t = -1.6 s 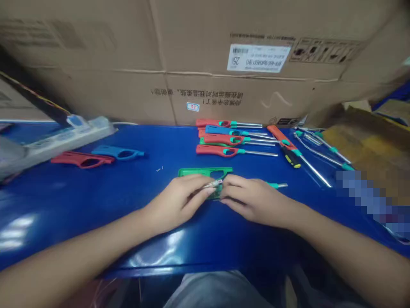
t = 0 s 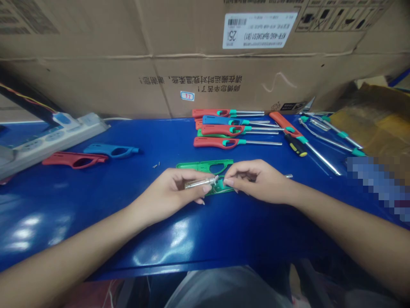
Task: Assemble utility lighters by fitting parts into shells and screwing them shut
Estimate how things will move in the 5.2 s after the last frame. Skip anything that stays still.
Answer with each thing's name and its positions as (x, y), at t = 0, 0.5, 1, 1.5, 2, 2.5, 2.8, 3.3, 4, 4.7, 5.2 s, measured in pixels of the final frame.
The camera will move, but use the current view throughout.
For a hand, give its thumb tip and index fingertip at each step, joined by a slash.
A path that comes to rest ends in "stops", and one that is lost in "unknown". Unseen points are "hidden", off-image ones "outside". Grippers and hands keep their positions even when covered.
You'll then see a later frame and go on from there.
small clear gas tank: (201, 182) (208, 180) (206, 182) (205, 183) (205, 183) (206, 184) (205, 184) (206, 185) (207, 185) (210, 184) (211, 184)
left hand: (216, 189)/(219, 181) (211, 176)/(206, 192) (215, 180)/(214, 187) (215, 181)/(214, 187) (216, 181)/(215, 187) (216, 183)/(215, 188) (215, 183)/(216, 189) (215, 184)/(216, 189) (216, 183)/(218, 189) (219, 184)/(219, 187) (219, 183)/(217, 199)

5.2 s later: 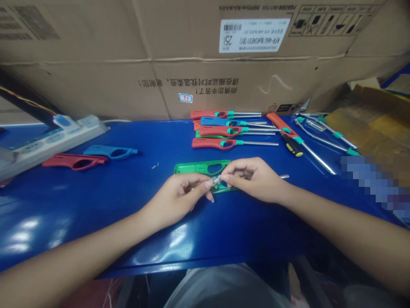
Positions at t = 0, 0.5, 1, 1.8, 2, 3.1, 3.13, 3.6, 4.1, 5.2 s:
green lighter body with metal nozzle: (219, 189) (219, 189) (219, 189) (219, 189) (219, 189) (214, 187) (214, 187) (207, 191) stops
small clear gas tank: (209, 184) (209, 182) (209, 181) (202, 183) (201, 188) (201, 192) stops
left hand: (216, 183)/(214, 198) (216, 181)/(214, 197) (216, 181)/(214, 196) (207, 182)/(207, 181) (204, 188)/(203, 188) (203, 195)/(206, 190) (202, 195)/(206, 191) (201, 196)/(203, 198) (200, 197)/(200, 198) (198, 194)/(199, 196)
right hand: (220, 180)/(223, 183) (219, 179)/(220, 182) (220, 178)/(222, 180) (224, 167)/(223, 165) (225, 166)/(223, 164) (225, 168)/(222, 166) (225, 169)/(222, 167) (222, 204)/(206, 194) (220, 208)/(205, 192) (221, 209)/(207, 193)

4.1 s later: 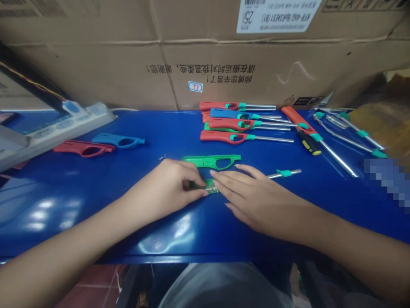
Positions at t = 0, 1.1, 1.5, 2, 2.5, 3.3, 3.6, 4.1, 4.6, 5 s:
green lighter body with metal nozzle: (214, 187) (213, 186) (219, 185) (224, 184) stops
left hand: (207, 191)/(207, 192) (206, 189)/(206, 191) (206, 189)/(208, 191) (216, 196)/(226, 190) (214, 194)/(228, 189) stops
right hand: (228, 205)/(212, 186) (229, 205)/(214, 188) (238, 189)/(222, 179) (239, 184)/(235, 186) (241, 185)/(235, 186) (242, 184)/(239, 190) (242, 184)/(238, 190) stops

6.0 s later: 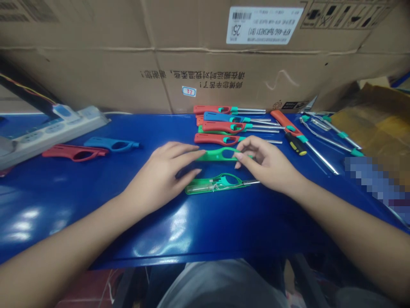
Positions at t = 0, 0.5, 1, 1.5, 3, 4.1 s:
green lighter shell cover: (213, 155) (216, 179) (213, 183) (214, 184) (217, 174) (213, 186)
left hand: (200, 170)/(206, 153) (199, 191)/(206, 177) (198, 192)/(204, 183) (199, 192)/(204, 183) (204, 181)/(205, 174) (212, 198)/(208, 189)
right hand: (236, 154)/(239, 154) (226, 191)/(221, 172) (224, 192)/(218, 176) (225, 190)/(219, 177) (230, 182)/(235, 175) (225, 196)/(214, 187)

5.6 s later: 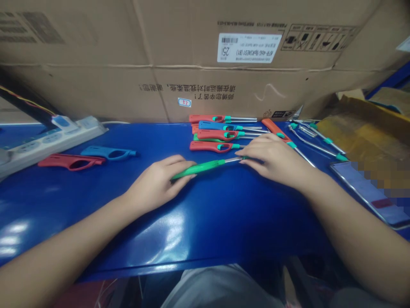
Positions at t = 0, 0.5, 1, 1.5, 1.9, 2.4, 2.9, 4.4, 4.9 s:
green lighter body with metal nozzle: (200, 169) (203, 178) (200, 183) (200, 183) (200, 187) (203, 183) (202, 184) (212, 184) (217, 186)
green lighter shell cover: (200, 167) (203, 175) (200, 180) (200, 180) (200, 183) (203, 180) (202, 182) (212, 181) (217, 183)
teal nozzle collar: hidden (231, 171) (228, 176) (228, 178) (227, 181) (228, 178) (227, 181) (242, 174) (249, 178)
black and yellow screwdriver: (288, 153) (288, 153) (288, 153) (288, 153) (288, 153) (288, 153) (288, 153) hidden (214, 143)
left hand: (193, 176)/(199, 168) (199, 183)/(205, 177) (199, 191)/(196, 193) (202, 189)/(189, 199) (200, 193)/(199, 194) (196, 186)/(202, 176) (197, 191)/(204, 183) (198, 191)/(204, 180) (204, 194)/(212, 180)
right hand: (242, 160)/(237, 158) (230, 176)/(223, 166) (229, 178)/(227, 177) (231, 179)/(226, 176) (230, 182)/(226, 183) (226, 182)/(226, 184) (228, 186)/(224, 180) (287, 136)/(292, 141) (214, 139)/(212, 139)

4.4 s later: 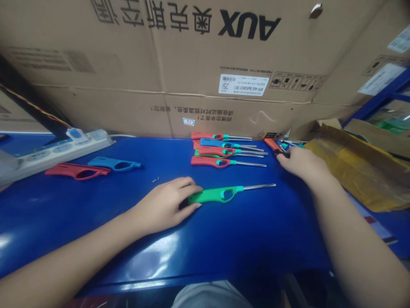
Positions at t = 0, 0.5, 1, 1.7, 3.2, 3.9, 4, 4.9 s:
green lighter body with metal nozzle: (211, 197) (217, 199) (209, 203) (230, 206) stops
green lighter shell cover: (211, 194) (217, 196) (209, 200) (230, 203) stops
black and yellow screwdriver: hidden (212, 160) (185, 170) (238, 165) (241, 172) (241, 176) (230, 175) (229, 171)
tiny silver screw: (158, 178) (158, 178) (158, 178) (212, 194) (210, 210) hidden hidden hidden
left hand: (199, 203)/(204, 193) (204, 207)/(212, 193) (201, 211)/(212, 197) (212, 216)/(218, 194) (212, 214)/(215, 214) (217, 214)/(218, 215) (219, 215)/(219, 215) (213, 220)/(223, 197)
right hand: (279, 155)/(283, 160) (216, 157)/(213, 156) (188, 170)/(186, 167) (245, 145)/(241, 156) (245, 154)/(240, 167) (228, 192)/(239, 158) (225, 192)/(214, 156) (220, 192)/(229, 154)

